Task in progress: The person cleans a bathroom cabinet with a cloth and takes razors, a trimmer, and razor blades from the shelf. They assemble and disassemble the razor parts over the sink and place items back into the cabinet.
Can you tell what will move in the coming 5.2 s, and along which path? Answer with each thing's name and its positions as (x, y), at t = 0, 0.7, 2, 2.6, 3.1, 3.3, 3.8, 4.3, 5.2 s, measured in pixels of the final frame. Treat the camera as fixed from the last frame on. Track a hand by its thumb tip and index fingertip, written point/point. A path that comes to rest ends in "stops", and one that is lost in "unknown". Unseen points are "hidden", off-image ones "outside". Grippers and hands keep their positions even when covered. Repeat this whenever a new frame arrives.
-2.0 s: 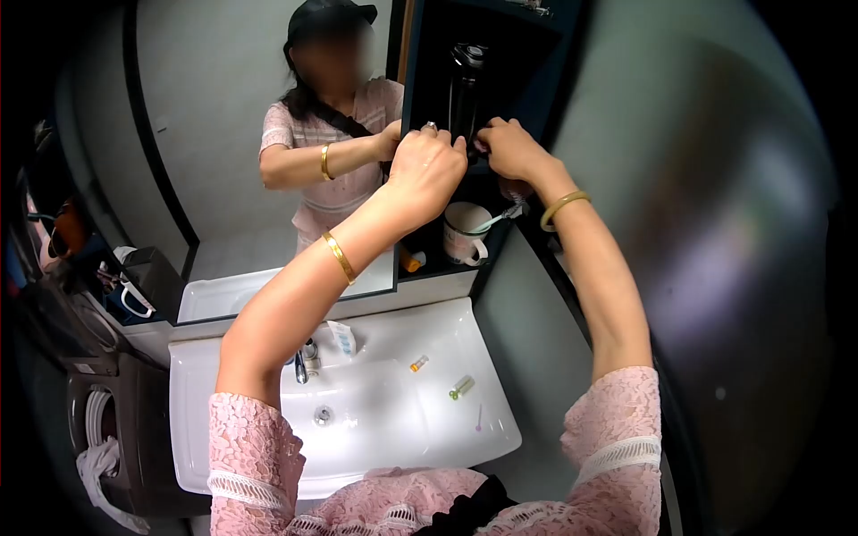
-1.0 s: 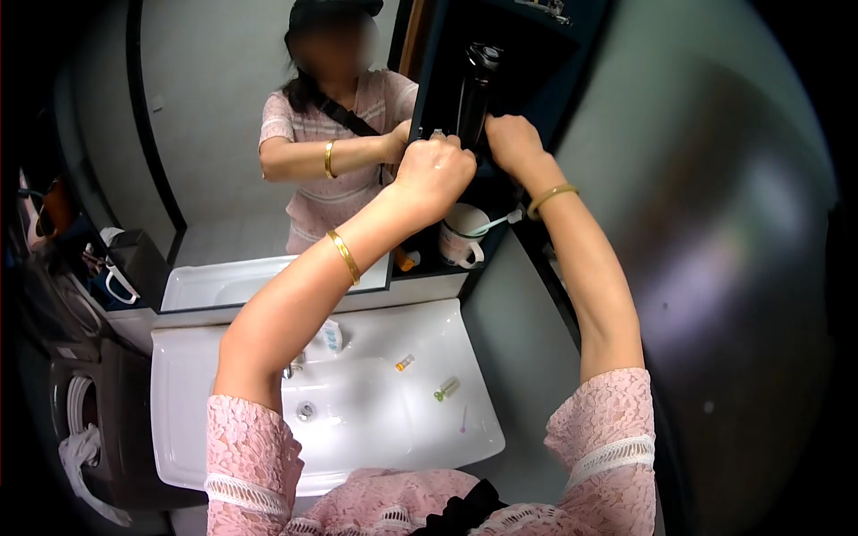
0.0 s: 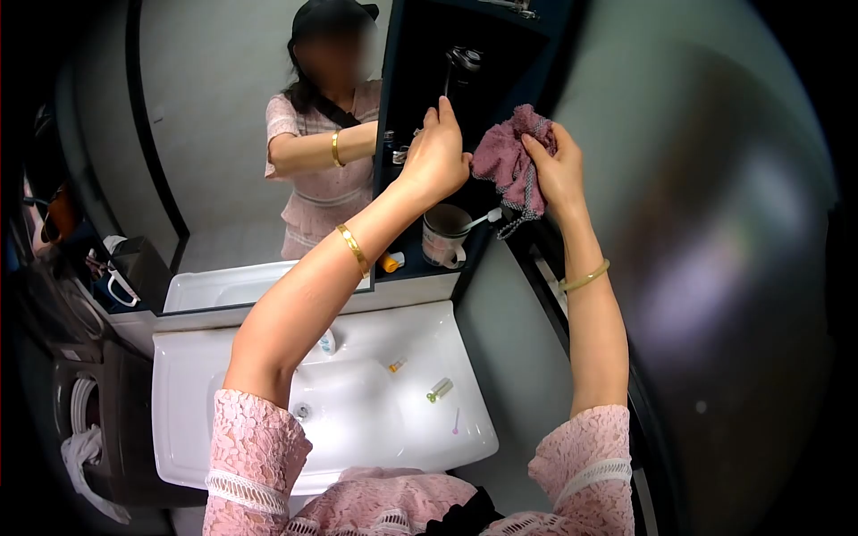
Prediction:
pink cleaning cloth: (512, 158) (512, 174) (535, 168) (542, 182) (457, 142) (465, 165) (518, 146) (463, 261) (426, 297)
black electric shaver with stand: (460, 94) (465, 101) (470, 109) (488, 107) (496, 92) (497, 98) (487, 107) stops
left hand: (467, 153)/(439, 99) (437, 151)/(437, 90) (432, 165)/(438, 127) (475, 171)/(451, 133) (465, 166)/(458, 131) (462, 152)/(453, 134) (457, 167)/(442, 122) (440, 241)/(435, 241) (415, 237)/(427, 240)
right hand: (526, 136)/(530, 127) (524, 154)/(530, 142) (553, 140)/(559, 133) (558, 155)/(567, 144) (482, 141)/(473, 118) (473, 168)/(473, 142) (548, 125)/(547, 120) (503, 255)/(489, 223) (452, 310)/(453, 286)

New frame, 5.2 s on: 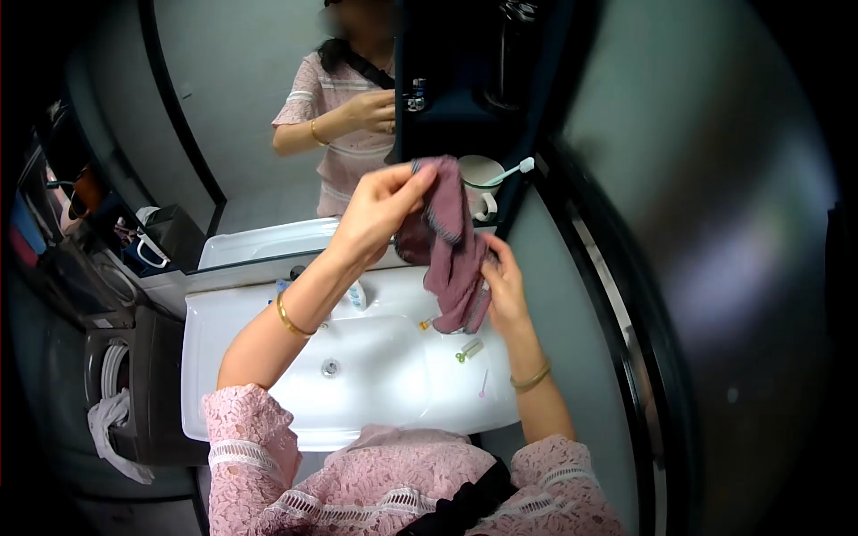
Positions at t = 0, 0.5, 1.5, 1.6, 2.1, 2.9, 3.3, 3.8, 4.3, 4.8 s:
pink cleaning cloth: (449, 244) (491, 158) (506, 173) (507, 171) (503, 163) (501, 161) (502, 153) (499, 143) (501, 152) (503, 154)
left hand: (432, 176)/(446, 181) (502, 105)/(490, 83) (510, 133)/(496, 109) (513, 130)/(504, 108) (479, 111)/(466, 105) (517, 110)/(475, 99) (515, 107)/(478, 91) (534, 64)/(513, 84) (531, 82)/(491, 81) (519, 100)/(478, 84)
right hand: (479, 261)/(482, 236) (505, 114)/(529, 88) (504, 122)/(517, 96) (509, 125)/(516, 96) (503, 120)/(522, 97) (501, 119)/(519, 98) (502, 101)/(516, 88) (500, 100)/(510, 90) (500, 99)/(511, 91) (506, 106)/(519, 92)

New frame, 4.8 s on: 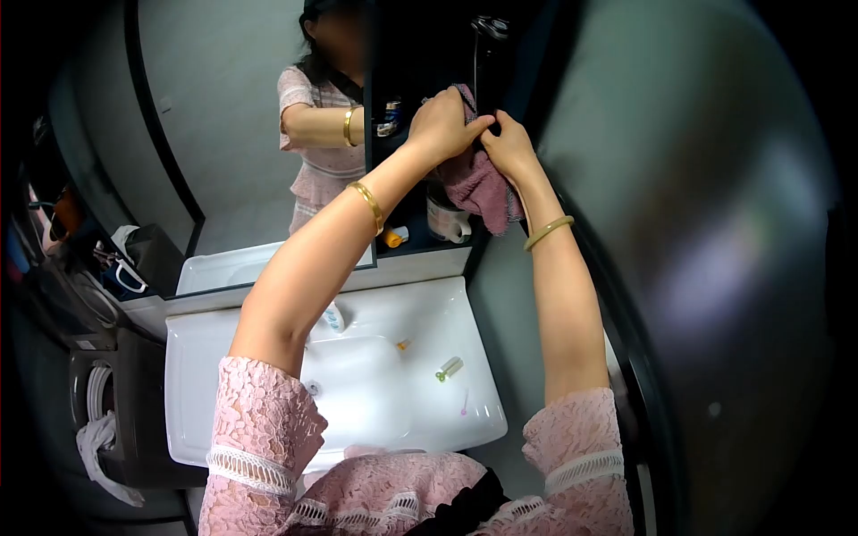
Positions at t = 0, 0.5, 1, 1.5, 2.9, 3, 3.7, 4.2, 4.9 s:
pink cleaning cloth: (476, 177) (495, 227) (521, 155) (495, 139) (479, 160) (489, 146) (491, 152) (546, 202) (498, 198)
left hand: (493, 120)/(451, 105) (518, 168)/(500, 175) (477, 108)/(449, 77) (482, 126)/(478, 95) (491, 99)/(464, 88) (490, 98)/(466, 86) (484, 101)/(477, 97) (436, 102)/(442, 78) (400, 126)/(420, 93)
right hand: (480, 126)/(493, 110) (504, 168)/(496, 147) (542, 129)/(547, 114) (505, 136)/(503, 116) (496, 152)/(495, 133) (514, 140)/(511, 114) (520, 135)/(524, 109) (577, 176)/(584, 147) (523, 173)/(523, 141)

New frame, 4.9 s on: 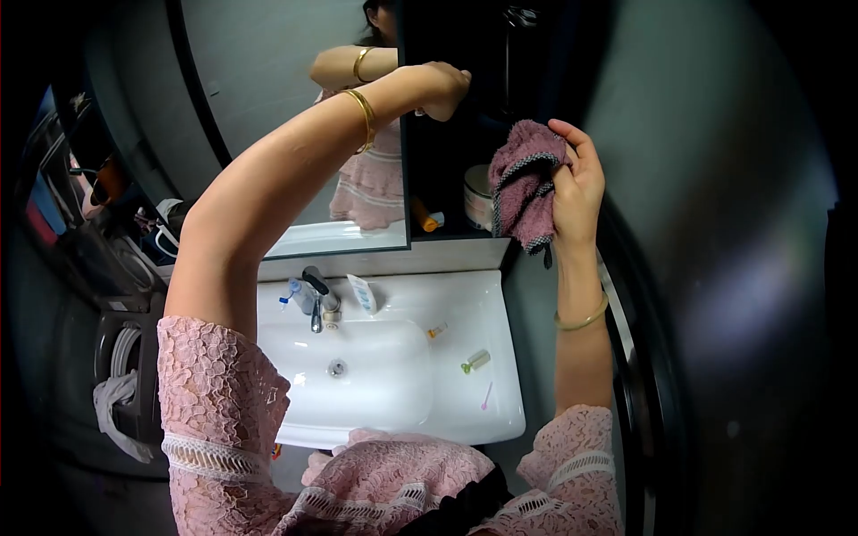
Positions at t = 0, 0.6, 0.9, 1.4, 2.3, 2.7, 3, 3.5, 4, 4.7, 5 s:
pink cleaning cloth: (526, 182) (430, 100) (432, 125) (452, 104) (560, 228) (494, 252) (460, 240) (430, 223) (443, 223) (494, 281) (505, 300)
blue glass perfume bottle: (421, 110) (376, 65) (326, 113) (357, 114) hidden hidden (425, 99) stops
left hand: (435, 112)/(456, 81) (406, 74)/(394, 35) (328, 109)/(335, 83) (357, 108)/(371, 78) (449, 103)/(443, 87) (485, 83)/(452, 79) (340, 144)/(341, 140) (286, 339)/(294, 344) (309, 342)/(317, 347) (341, 333)/(349, 339) (373, 271)/(381, 259)
right hand: (551, 159)/(551, 126) (438, 108)/(436, 82) (422, 132)/(422, 106) (432, 117)/(456, 96) (542, 222)/(558, 201) (479, 251)/(489, 233) (448, 243)/(459, 226) (426, 235)/(432, 210) (431, 237)/(444, 212) (488, 273)/(506, 252) (500, 291)/(518, 272)

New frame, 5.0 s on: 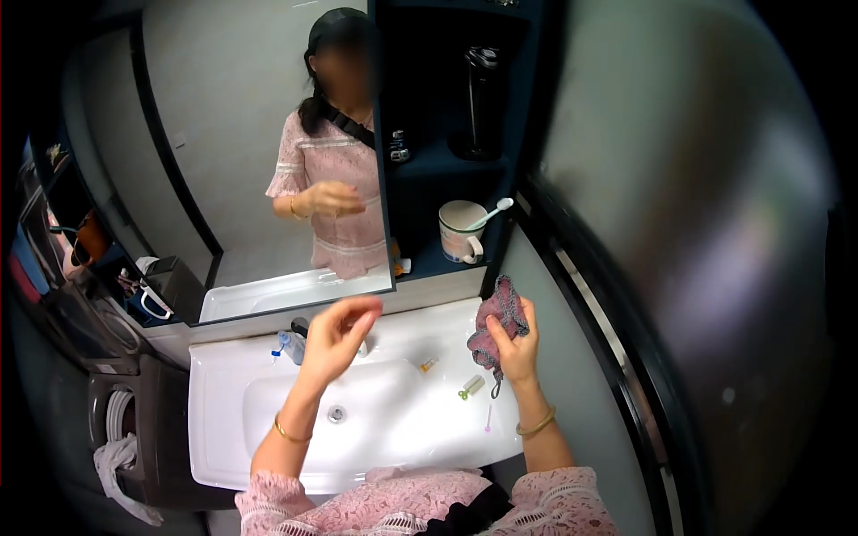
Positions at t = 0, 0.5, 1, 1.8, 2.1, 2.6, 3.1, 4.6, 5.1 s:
pink cleaning cloth: (496, 326) (522, 304) (527, 266) (539, 302) (534, 302) (517, 296) (534, 349) (491, 428) (493, 428)
pink plastic ring: outside outside outside outside outside (447, 106) (429, 378) (464, 418) (464, 418)
left hand: (371, 317)/(376, 304) (474, 182)/(468, 148) (428, 19)/(434, 1) outside outside (437, 94)/(448, 81) (432, 382)/(433, 375) (420, 426)/(421, 427) (416, 416)/(421, 413)
right hand: (491, 318)/(504, 298) (516, 300)/(530, 279) (524, 262)/(536, 239) (532, 300)/(543, 277) (526, 298)/(537, 277) (522, 284)/(522, 271) (543, 340)/(543, 332) (487, 425)/(506, 412) (502, 336)/(507, 325)

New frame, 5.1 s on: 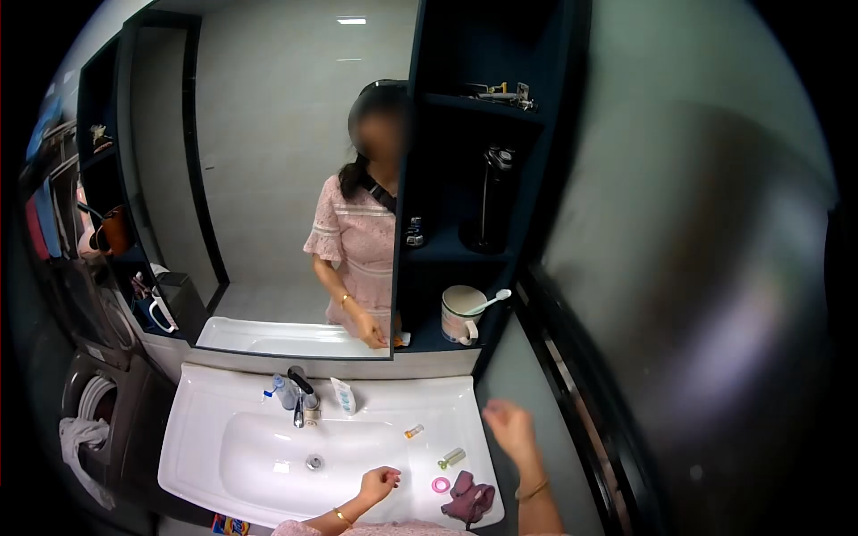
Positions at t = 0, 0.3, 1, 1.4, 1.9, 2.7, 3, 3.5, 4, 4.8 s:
silver safety razor: (504, 95) (504, 95) (488, 95) (498, 85) (548, 61) (404, 335) (369, 332) (349, 373) (334, 390) (344, 390)
black and gold trimmer: (485, 90) (485, 90) (485, 90) (485, 90) (485, 90) (485, 90) (485, 90) (476, 81) (467, 71) (514, 51)
left hand: (394, 476)/(399, 474) (369, 486)/(375, 484) (332, 494)/(336, 493) (336, 491)/(340, 490) (345, 453)/(350, 451) (402, 349)/(412, 326) (367, 337)/(380, 330) (353, 381)/(361, 383) (340, 399)/(346, 402) (347, 398)/(353, 402)
right hand: (485, 413)/(492, 403) (536, 190)/(539, 179) (508, 96)/(498, 87) (509, 89)/(504, 84) (559, 62)/(565, 54) (440, 325)/(422, 328) (411, 365)/(403, 379) (474, 70)/(472, 57) (469, 83)/(459, 65) (542, 66)/(526, 43)

